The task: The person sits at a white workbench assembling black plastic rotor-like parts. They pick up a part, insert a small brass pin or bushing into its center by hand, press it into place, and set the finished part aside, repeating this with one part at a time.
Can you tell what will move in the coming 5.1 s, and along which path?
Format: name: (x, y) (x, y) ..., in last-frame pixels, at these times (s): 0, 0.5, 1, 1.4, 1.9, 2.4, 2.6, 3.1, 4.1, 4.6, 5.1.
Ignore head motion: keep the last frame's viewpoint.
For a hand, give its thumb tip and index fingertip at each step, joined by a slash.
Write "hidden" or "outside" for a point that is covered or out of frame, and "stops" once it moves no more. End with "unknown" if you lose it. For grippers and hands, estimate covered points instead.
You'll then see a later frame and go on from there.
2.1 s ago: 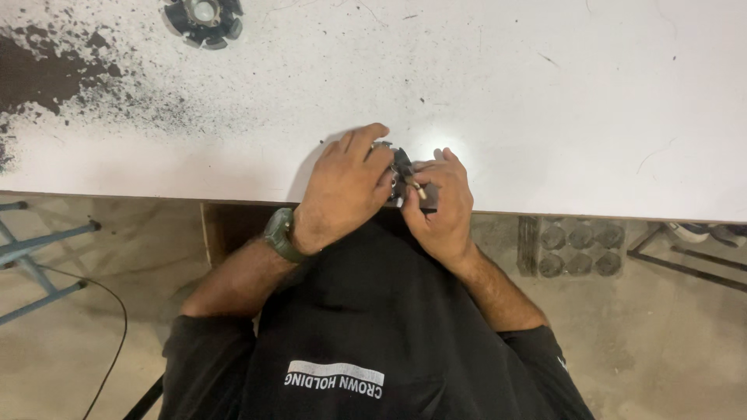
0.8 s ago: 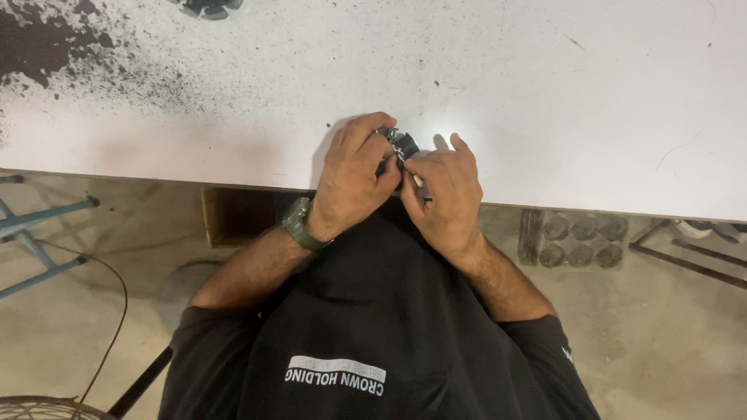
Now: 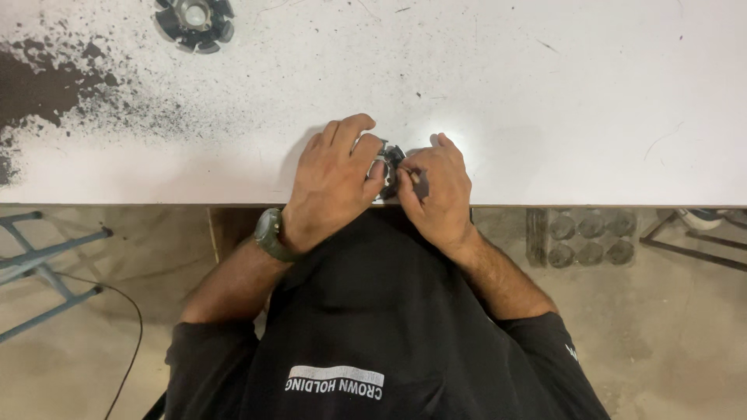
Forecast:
black rotor with metal hub: (381, 170) (397, 167) (400, 171) (399, 170) (389, 170) (463, 150) (509, 136) (543, 93) stops
black rotor with metal hub: (194, 19) (194, 19) (194, 19) (194, 19) (194, 19) (196, 13) (258, 46) (368, 153) stops
small blade with cream taped grip: (414, 176) (414, 174) (413, 173) (407, 188) (407, 190) (497, 152) (534, 145) (504, 152) (401, 169) (400, 170) (411, 164)
left hand: (376, 166)/(375, 149) (369, 167)/(371, 159) (377, 171)/(379, 159) (371, 166)/(371, 158) (369, 177)/(367, 168) (240, 34)/outside (284, 81)/outside (374, 190)/(384, 124) (376, 155)/(370, 150) (367, 154)/(366, 151) (359, 152)/(353, 131)
right hand: (404, 171)/(408, 164) (401, 171)/(406, 163) (400, 171)/(405, 161) (395, 182)/(400, 177) (395, 180)/(399, 177) (485, 145)/(493, 139) (524, 139)/(535, 131) (499, 150)/(510, 145) (393, 165)/(398, 156) (390, 164)/(392, 157) (401, 158)/(406, 149)

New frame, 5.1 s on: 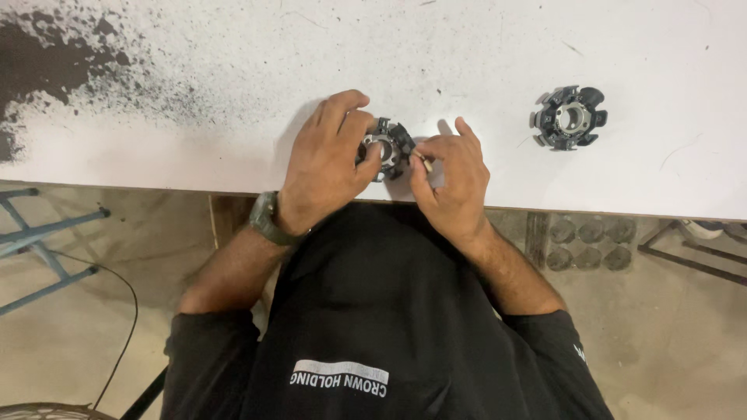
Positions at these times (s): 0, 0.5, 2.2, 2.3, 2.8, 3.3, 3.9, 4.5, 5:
black rotor with metal hub: (383, 149) (382, 153) (556, 116) stops
black rotor with metal hub: hidden hidden outside outside (339, 138) (399, 151) stops
black rotor with metal hub: hidden hidden outside (114, 5) (240, 52) stops
black rotor with metal hub: hidden hidden (89, 6) (129, 18) (242, 63) stops
small blade with cream taped grip: (425, 163) (416, 157) (579, 119) (578, 122) (543, 149) (438, 180) (424, 171) stops
left hand: (373, 148)/(369, 126) (375, 152)/(379, 140) (27, 7)/outside (124, 47)/outside (339, 133)/(368, 67) (408, 164)/(405, 139) (403, 163)/(400, 154) (395, 155)/(392, 151) (390, 166)/(389, 158)
right hand: (415, 156)/(422, 148) (404, 155)/(407, 145) (576, 131)/(583, 121) (574, 132)/(583, 123) (543, 152)/(555, 147) (428, 175)/(438, 169) (417, 167)/(422, 156) stops

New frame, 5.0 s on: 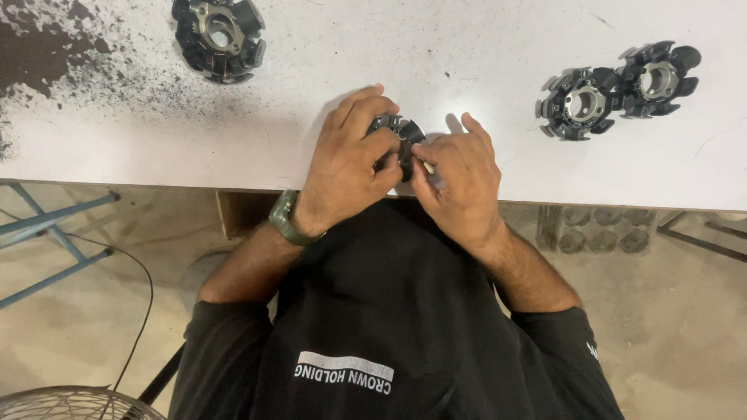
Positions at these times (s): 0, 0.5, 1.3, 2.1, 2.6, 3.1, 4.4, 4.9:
black rotor with metal hub: (394, 146) (395, 145) (392, 148) (390, 150) (388, 149) (391, 156) (391, 156) (395, 164)
left hand: (390, 158)/(389, 150) (392, 149)/(386, 144) (382, 151)/(371, 132) (379, 138)/(380, 134) (335, 107)/(331, 106) (390, 120)/(396, 116) (374, 152)/(384, 144) (380, 151)/(384, 141)
right hand: (418, 158)/(421, 151) (419, 164)/(427, 154) (426, 158)/(432, 151) (415, 151)/(419, 142) (414, 150)/(420, 140) (412, 153)/(416, 142) (408, 148)/(414, 139) (405, 169)/(409, 164)

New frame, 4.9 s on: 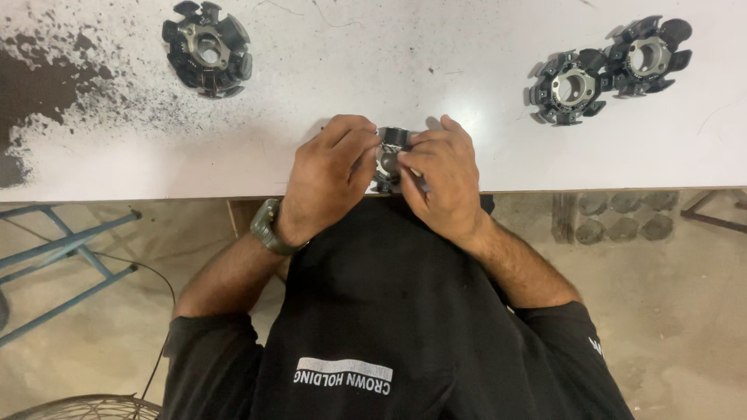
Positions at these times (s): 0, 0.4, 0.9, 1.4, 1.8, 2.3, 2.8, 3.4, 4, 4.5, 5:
black rotor with metal hub: (389, 160) (388, 162) (389, 161) (450, 118) (501, 71) stops
black rotor with metal hub: (207, 49) (207, 49) (207, 49) (216, 43) (368, 128) (381, 141) (383, 143) (384, 143) (382, 142) (377, 142) (385, 152)
small blade with cream taped grip: (413, 171) (416, 181) (416, 180) (479, 127) (479, 123) (414, 162) (412, 158) (413, 162) (419, 153) (418, 148) (411, 167)
left hand: (373, 149)/(375, 138) (371, 164)/(367, 161) (376, 171)/(375, 159) (284, 74)/outside (395, 159)/(358, 101) (383, 147)/(377, 134) (386, 150)/(381, 141) (381, 146)/(376, 139) (381, 141)/(372, 122) (368, 144)/(370, 137) (370, 142)/(371, 129)
right hand: (401, 165)/(403, 159) (401, 168)/(405, 165) (404, 165)/(405, 165) (466, 117)/(468, 112) (476, 129)/(488, 122) (406, 156)/(411, 144) (403, 153)/(406, 141) (405, 155)/(404, 147) (411, 145)/(414, 137) (407, 144)/(412, 136) (400, 162)/(402, 154)

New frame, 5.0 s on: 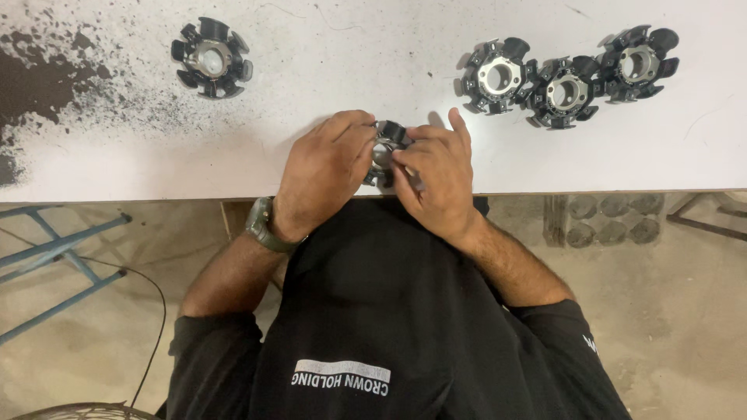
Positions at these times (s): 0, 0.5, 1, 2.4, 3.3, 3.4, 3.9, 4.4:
black rotor with metal hub: (383, 154) (390, 155) (400, 159) (528, 96) stops
black rotor with metal hub: (211, 58) (211, 58) (211, 58) (368, 145) stops
small blade with cream taped grip: (409, 169) (410, 169) (420, 172) (419, 163) (402, 160) (404, 161) (404, 160) (412, 151)
left hand: (369, 144)/(370, 131) (368, 155)/(365, 144) (384, 162)/(381, 152) (377, 149)/(371, 128) (376, 147)/(369, 142) (374, 146)/(365, 143) (369, 144)/(364, 140) (371, 145)/(358, 122)
right hand: (398, 164)/(400, 156) (400, 160)/(402, 154) (409, 162)/(412, 156) (416, 164)/(426, 150) (393, 155)/(395, 147) (396, 155)/(398, 147) (397, 152)/(393, 147) (403, 146)/(406, 138)

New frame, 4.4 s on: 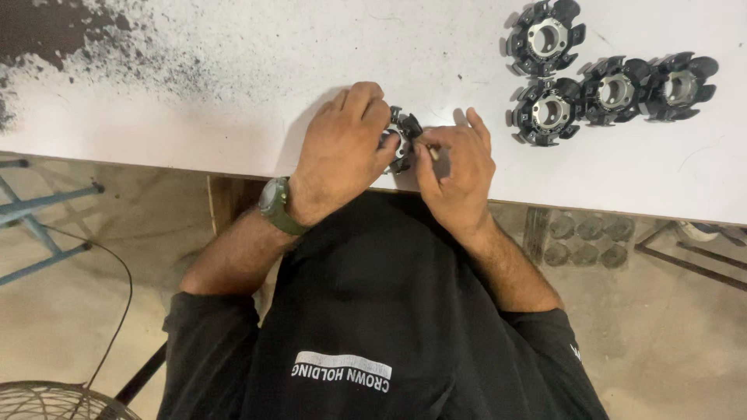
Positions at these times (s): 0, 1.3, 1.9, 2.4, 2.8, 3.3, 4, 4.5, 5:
black rotor with metal hub: (679, 87) (679, 87) (679, 87) (679, 87) (679, 87) outside (716, 126) hidden hidden
black rotor with metal hub: (614, 91) (614, 91) (614, 91) (614, 91) (614, 91) (614, 91) outside hidden hidden
black rotor with metal hub: (545, 39) (545, 39) (545, 39) (545, 39) (545, 39) (554, 26) (623, 121) hidden hidden
black rotor with metal hub: (549, 112) (549, 112) (549, 112) (549, 112) (549, 112) (549, 112) (600, 128) hidden hidden
black rotor with metal hub: (392, 140) (397, 152) (396, 150) (398, 153) (478, 85) (553, 8) (627, 109) hidden hidden
small blade with cream taped grip: (432, 152) (421, 167) (417, 168) (418, 167) (511, 165) (511, 165) (511, 165) (511, 165) (507, 157)
left hand: (391, 141)/(383, 116) (383, 141)/(383, 131) (373, 147)/(372, 142) (391, 163)/(384, 124) (485, 134)/(509, 48) (547, 62)/outside (602, 152)/(681, 83) (712, 133)/outside (408, 127)/(413, 75)
right hand: (423, 146)/(428, 138) (410, 158)/(415, 153) (406, 158)/(411, 155) (413, 162)/(419, 156) (562, 162)/(575, 155) outside (676, 130)/(735, 116) (623, 160)/(648, 148) (495, 175)/(524, 167)

